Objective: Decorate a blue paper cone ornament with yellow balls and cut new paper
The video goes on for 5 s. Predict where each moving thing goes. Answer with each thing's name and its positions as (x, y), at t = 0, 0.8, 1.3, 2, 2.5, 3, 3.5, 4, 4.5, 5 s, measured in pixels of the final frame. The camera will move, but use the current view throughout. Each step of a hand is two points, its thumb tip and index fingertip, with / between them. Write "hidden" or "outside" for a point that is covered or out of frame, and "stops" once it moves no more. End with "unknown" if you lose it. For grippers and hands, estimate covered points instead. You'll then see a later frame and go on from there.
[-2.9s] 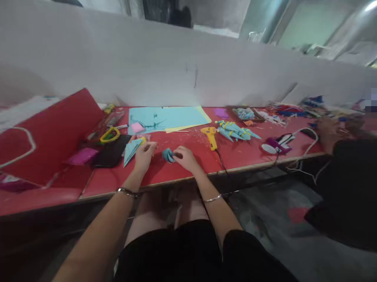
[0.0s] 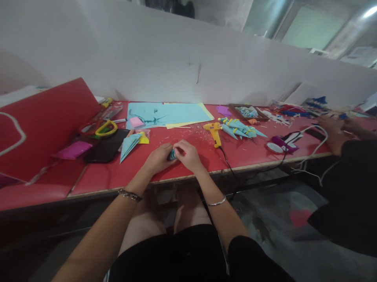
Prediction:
left hand: (178, 158)/(177, 153) (175, 156)/(175, 153) (175, 156)/(173, 155) (174, 155)/(172, 153) (175, 155)/(172, 152) (176, 155)/(174, 147) (176, 154)/(174, 148) (177, 155)/(174, 146) (176, 158)/(176, 141) (176, 157)/(177, 141)
right hand: (176, 150)/(173, 151) (179, 145)/(176, 148) (181, 145)/(179, 144) (181, 143)/(182, 149) (180, 147)/(180, 149) (181, 147)/(179, 148) (182, 147)/(180, 149) (181, 147)/(179, 145) (171, 157)/(170, 149) (172, 155)/(171, 151)

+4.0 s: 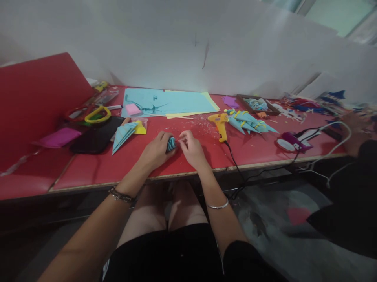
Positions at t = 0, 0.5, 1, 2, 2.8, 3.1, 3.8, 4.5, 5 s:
blue curled paper swirl ornament: (171, 143) (173, 145) (172, 145) (175, 143) (170, 155) (172, 154) (173, 150) (166, 142) (167, 137)
left hand: (176, 148)/(173, 138) (174, 152)/(175, 132) (175, 151)/(176, 132) (175, 150)/(174, 136) (162, 156)/(170, 151) (164, 154)/(170, 152) (168, 153)/(171, 148) (157, 133)/(160, 137) (118, 121)/(118, 121)
right hand: (180, 140)/(179, 138) (169, 150)/(168, 141) (170, 148)/(169, 143) (182, 139)/(178, 133) (166, 140)/(164, 143) (165, 140)/(165, 141) (166, 136)/(168, 140) (160, 140)/(158, 133) (165, 130)/(163, 127)

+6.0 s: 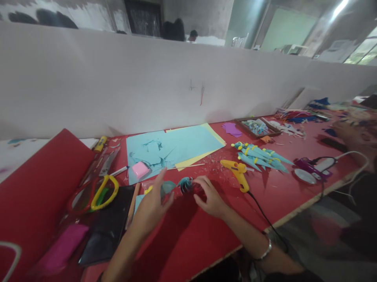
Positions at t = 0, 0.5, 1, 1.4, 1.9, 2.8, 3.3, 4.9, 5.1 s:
blue paper cone: (165, 189) (178, 205) (179, 203) (175, 201) (178, 205) (171, 206) (167, 197) (161, 198) (161, 198)
yellow hot glue gun: (237, 171) (237, 171) (237, 171) (237, 171) (237, 171) (238, 171) (241, 156) (194, 184) (195, 184)
left hand: (170, 191)/(165, 169) (181, 206)/(181, 202) (181, 205)/(181, 201) (180, 202)/(177, 197) (185, 207)/(181, 208) (171, 201)/(171, 207) (168, 196)/(168, 198) (161, 194)/(161, 196) unknown
right hand: (196, 196)/(191, 183) (198, 195)/(192, 197) (198, 194)/(195, 198) (196, 199)/(195, 204) (193, 195)/(191, 200) (235, 178)/(238, 176) (235, 166)/(237, 168) (202, 200)/(200, 196) (204, 198)/(199, 197)

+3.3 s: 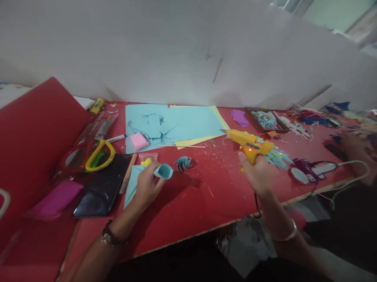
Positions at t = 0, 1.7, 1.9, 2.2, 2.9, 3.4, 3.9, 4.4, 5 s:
yellow hot glue gun: (249, 144) (194, 163) (194, 163) (195, 162) (198, 161) (195, 164) (195, 165) (194, 163) (194, 162)
right hand: (239, 154)/(240, 156) (199, 180)/(197, 176) (201, 179)/(195, 176) (204, 176)/(197, 175) (205, 171)/(202, 166) (197, 173)/(198, 162) (202, 174)/(198, 163) (204, 173)/(198, 163) (203, 170)/(197, 163)

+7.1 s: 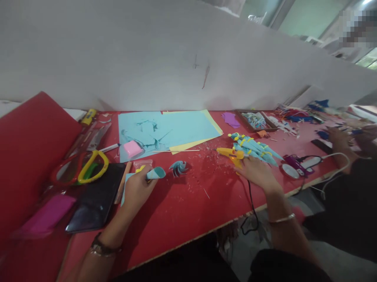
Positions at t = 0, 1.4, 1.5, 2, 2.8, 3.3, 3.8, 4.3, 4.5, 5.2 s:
blue curled paper swirl ornament: (178, 168) (178, 168) (178, 168) (178, 168) (180, 164) (183, 155) (174, 174) (168, 178) stops
blue paper cone: (155, 174) (156, 173) (156, 172) (157, 172) (163, 179) (172, 180) (175, 179) (180, 176) stops
left hand: (156, 174)/(155, 174) (157, 176)/(156, 176) (156, 175)/(156, 175) (156, 175)/(156, 176) (162, 180)/(161, 182) (157, 181)/(169, 174) (178, 184)/(174, 153) (173, 180)/(174, 171) (174, 177)/(173, 174) (168, 183)/(170, 168)
right hand: (235, 166)/(236, 162) (217, 143)/(213, 149) (229, 137)/(222, 147) (181, 165)/(179, 163) (185, 160)/(184, 159) (193, 152)/(192, 151) (181, 171)/(178, 171) (177, 178)/(174, 178) (174, 184)/(171, 171) (164, 189)/(162, 174)

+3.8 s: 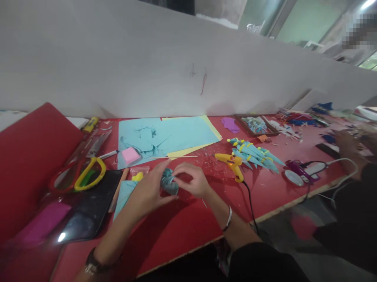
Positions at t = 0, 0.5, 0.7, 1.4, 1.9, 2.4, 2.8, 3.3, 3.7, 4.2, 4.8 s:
blue curled paper swirl ornament: (169, 182) (163, 186) (163, 184) (164, 187) (163, 188) (167, 188) (169, 187) (171, 183) (171, 178) (171, 176) (178, 169)
left hand: (174, 192)/(170, 160) (169, 188)/(171, 178) (170, 185)/(169, 181) (163, 191)/(167, 175) (165, 191)/(168, 176) (167, 192)/(169, 171) (165, 190)/(167, 173) (164, 189)/(168, 171) (168, 182)/(166, 172) (166, 180)/(165, 175) (173, 196)/(174, 177)
right hand: (175, 179)/(172, 179) (171, 186)/(168, 186) (168, 193)/(165, 179) (158, 198)/(157, 182) (157, 198)/(157, 185) (160, 196)/(160, 187) (163, 193)/(158, 183) (165, 189)/(162, 184) (171, 179)/(167, 173) (171, 178)/(166, 173) (177, 170)/(176, 165)

